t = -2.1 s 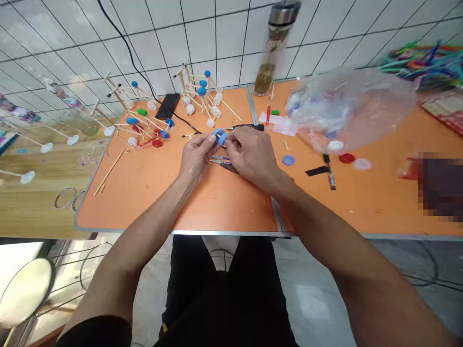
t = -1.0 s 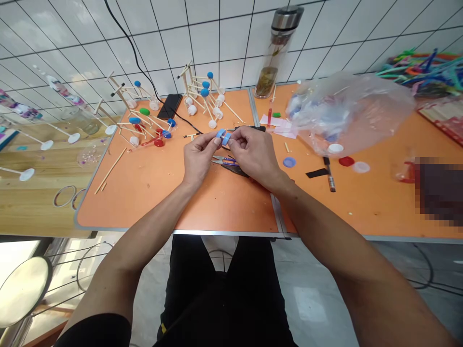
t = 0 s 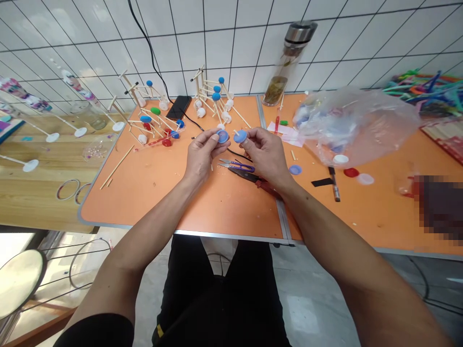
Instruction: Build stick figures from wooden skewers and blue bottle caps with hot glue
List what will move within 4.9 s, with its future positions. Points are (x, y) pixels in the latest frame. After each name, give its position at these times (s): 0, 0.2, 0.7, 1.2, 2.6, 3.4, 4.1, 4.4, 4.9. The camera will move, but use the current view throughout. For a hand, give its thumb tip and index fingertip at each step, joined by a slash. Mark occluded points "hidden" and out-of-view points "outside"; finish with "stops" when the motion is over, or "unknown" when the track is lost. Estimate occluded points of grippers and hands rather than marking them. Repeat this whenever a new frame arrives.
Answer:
blue bottle cap: (223, 137) (225, 141) (222, 148) (225, 151) (226, 151) (226, 153) (241, 140) stops
blue bottle cap on a short wooden skewer: (240, 137) (241, 136) (238, 141) (237, 143) (226, 138) (226, 138) (232, 143) stops
left hand: (221, 130)/(220, 131) (222, 134)/(223, 135) (224, 144)/(227, 141) (229, 145)/(228, 146) (229, 135)/(225, 147) (231, 134)/(225, 146) (229, 145)/(227, 152) stops
right hand: (234, 134)/(241, 143) (237, 134)/(242, 142) (244, 143)/(242, 144) (235, 143)/(240, 142) (226, 157)/(225, 150) (226, 157)/(224, 149) (242, 146)/(236, 133) stops

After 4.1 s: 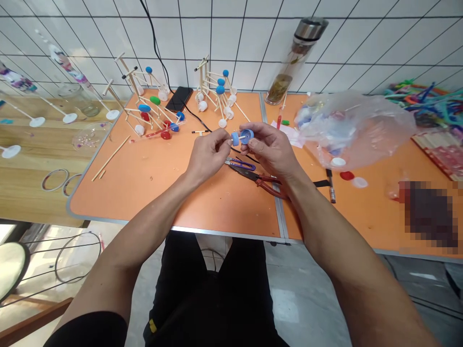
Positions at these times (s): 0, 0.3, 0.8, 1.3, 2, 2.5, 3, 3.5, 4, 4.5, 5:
left hand: (232, 141)/(230, 148) (231, 141)/(230, 150) (234, 141)/(230, 149) (235, 140)/(229, 151) (233, 140)/(227, 151) (236, 142)/(231, 148) (237, 139)/(230, 148) (235, 140)/(228, 151) (236, 140)/(228, 151) (245, 136)/(231, 148) (238, 140)/(230, 150)
right hand: (248, 142)/(241, 129) (245, 144)/(240, 129) (244, 145)/(240, 129) (243, 146)/(240, 129) (241, 147)/(239, 129) (235, 148)/(235, 134) (246, 142)/(243, 129) (245, 143)/(242, 129) (245, 143)/(240, 131) (238, 145)/(236, 133) (243, 140)/(237, 135)

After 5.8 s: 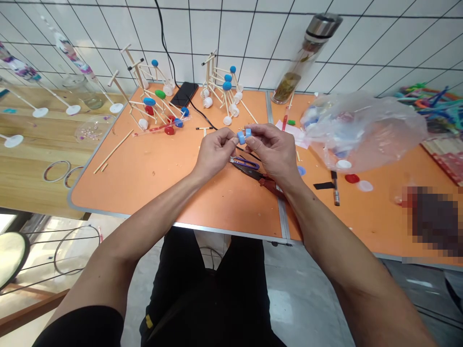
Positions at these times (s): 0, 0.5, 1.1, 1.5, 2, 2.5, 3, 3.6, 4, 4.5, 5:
blue bottle cap: (248, 133) (249, 132) (248, 134) (247, 130) (244, 130) (244, 130) (248, 126) (247, 128) (239, 131) (228, 129) (228, 138)
left hand: (244, 135)/(233, 146) (247, 133)/(233, 144) (249, 133)/(235, 143) (243, 135)/(235, 144) (241, 135)/(234, 144) (239, 135)/(233, 144) (242, 133)/(237, 142) (249, 139)/(243, 148) (246, 133)/(240, 120) (230, 126)/(229, 119) (239, 131)/(230, 141)
right hand: (243, 139)/(242, 131) (245, 137)/(242, 130) (243, 138)/(243, 128) (248, 134)/(241, 128) (245, 134)/(236, 130) (245, 132)/(236, 130) (239, 134)/(241, 121) (238, 134)/(238, 135) (231, 142)/(231, 138) (235, 142)/(237, 133) (237, 148)/(237, 139)

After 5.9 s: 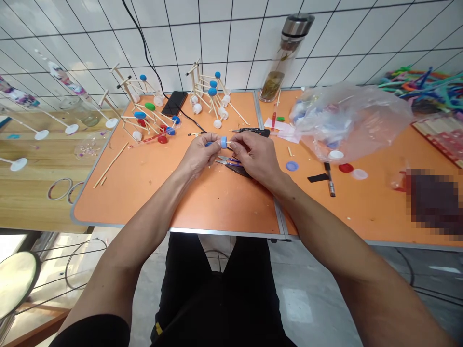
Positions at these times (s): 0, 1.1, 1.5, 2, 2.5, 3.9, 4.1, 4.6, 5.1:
blue bottle cap: (215, 145) (211, 152) (215, 147) (218, 145) (223, 142) (224, 137) stops
left hand: (238, 137)/(223, 145) (228, 138)/(222, 143) (220, 151)/(221, 135) (227, 149)/(225, 136) (228, 145)/(227, 138) (230, 139)/(229, 130) (228, 138)/(229, 127) stops

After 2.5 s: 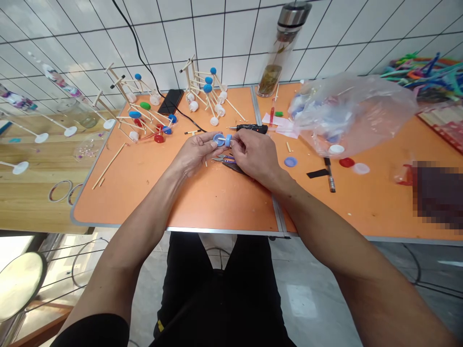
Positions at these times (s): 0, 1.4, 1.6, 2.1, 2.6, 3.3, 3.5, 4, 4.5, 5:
left hand: (224, 143)/(223, 135) (225, 136)/(225, 128) (224, 136)/(225, 124) (223, 136)/(225, 124) (223, 135)/(225, 123) (220, 127)/(218, 117) (219, 130)/(220, 119) (222, 137)/(225, 124) stops
right hand: (235, 142)/(235, 149) (233, 140)/(231, 145) (233, 140)/(231, 144) (226, 136)/(230, 150) (225, 137)/(230, 151) (230, 138)/(229, 149) (231, 140)/(229, 149) (228, 139)/(234, 150) stops

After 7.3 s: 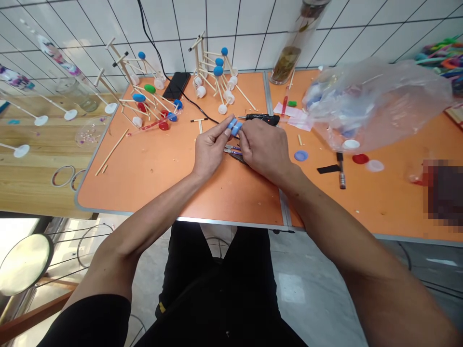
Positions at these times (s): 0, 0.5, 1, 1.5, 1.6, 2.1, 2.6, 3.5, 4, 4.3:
blue bottle cap: (232, 123) (233, 122) (229, 120) (231, 122) (232, 123) (233, 124) (234, 124) (234, 125) (231, 123) (217, 120)
left hand: (233, 128)/(236, 114) (233, 130)/(236, 114) (230, 125)/(233, 111) (232, 127)/(233, 115) (233, 127)/(233, 115) (233, 129)/(235, 117) (235, 130)/(235, 117) (234, 130)/(236, 117) (232, 126)/(232, 115) (216, 115)/(215, 108)
right hand: (233, 133)/(246, 139) (234, 130)/(248, 139) (229, 126)/(237, 145) (241, 134)/(240, 143) (243, 135)/(241, 143) (235, 133)/(247, 142) (234, 129)/(245, 141) (234, 130)/(242, 144) (235, 125)/(241, 141) (235, 137)/(244, 150)

